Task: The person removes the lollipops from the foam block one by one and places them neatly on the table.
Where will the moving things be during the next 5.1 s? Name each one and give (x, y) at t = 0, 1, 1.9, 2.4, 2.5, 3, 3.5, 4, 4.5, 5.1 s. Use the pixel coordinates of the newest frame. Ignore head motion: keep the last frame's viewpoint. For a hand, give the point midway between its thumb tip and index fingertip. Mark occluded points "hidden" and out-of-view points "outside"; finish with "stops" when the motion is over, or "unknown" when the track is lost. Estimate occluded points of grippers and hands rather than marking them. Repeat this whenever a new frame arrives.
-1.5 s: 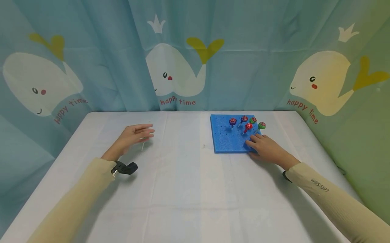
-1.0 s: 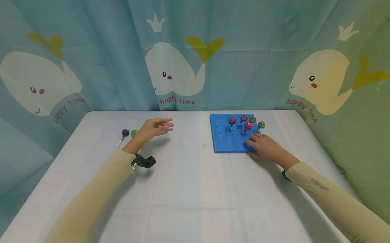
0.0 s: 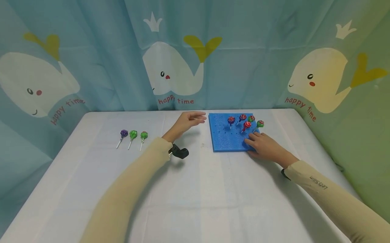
purple lollipop: (231, 121) (231, 121) (231, 122) (232, 121) (232, 121) (231, 118) (225, 116) (213, 115) (198, 118) (185, 122)
left hand: (204, 117) (224, 118) (231, 122) (232, 122) (232, 122) (233, 119) (227, 117) (216, 116) (201, 119) (189, 124)

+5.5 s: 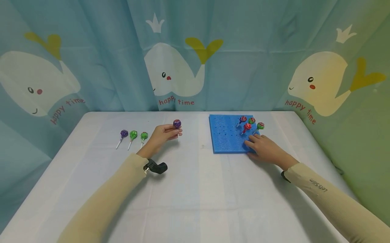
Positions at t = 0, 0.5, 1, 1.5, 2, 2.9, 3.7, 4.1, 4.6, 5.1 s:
purple lollipop: (177, 126) (166, 129) (158, 133) (156, 136) stops
left hand: (179, 129) (166, 134) (158, 138) (153, 141) (151, 143) (152, 141) (149, 141) (147, 134) (157, 129) (176, 125)

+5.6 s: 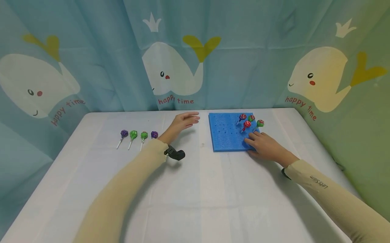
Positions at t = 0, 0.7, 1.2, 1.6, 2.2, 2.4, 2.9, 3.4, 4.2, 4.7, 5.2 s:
red lollipop: (247, 126) (247, 126) (247, 126) (247, 126) (247, 125) (245, 126) (243, 124) (241, 120) (235, 122) (223, 121) (210, 120)
left hand: (197, 116) (225, 116) (240, 121) (246, 123) (246, 126) (246, 126) (245, 126) (243, 123) (238, 124) (226, 125) (212, 124)

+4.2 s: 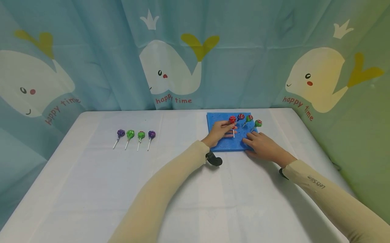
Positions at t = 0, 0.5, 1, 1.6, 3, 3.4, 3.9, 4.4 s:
red lollipop: (233, 122) (221, 120) (208, 120) (189, 119) (168, 125) (164, 128) (160, 133) (159, 136)
left hand: (236, 124) (224, 124) (210, 124) (191, 124) (168, 130) (164, 133) (159, 139) (158, 142)

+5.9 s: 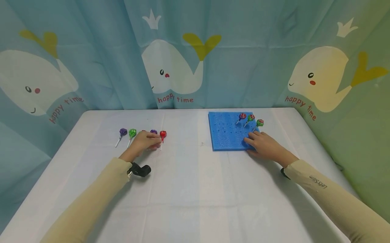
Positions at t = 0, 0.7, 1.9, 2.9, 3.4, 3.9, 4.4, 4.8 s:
left hand: (160, 139) (168, 131) (201, 121) (230, 114) (238, 116) stops

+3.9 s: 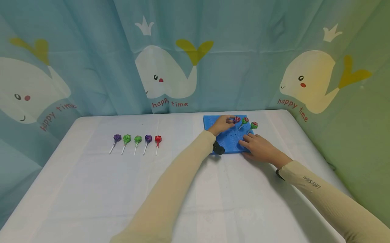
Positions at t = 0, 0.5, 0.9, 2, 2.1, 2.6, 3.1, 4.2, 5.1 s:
purple lollipop: (236, 120) (232, 120) (232, 118) (226, 115) (226, 115) (217, 116) (208, 116) (174, 116) (133, 116)
left hand: (236, 121) (234, 122) (233, 120) (228, 117) (228, 117) (220, 118) (210, 120) (177, 120) (136, 122)

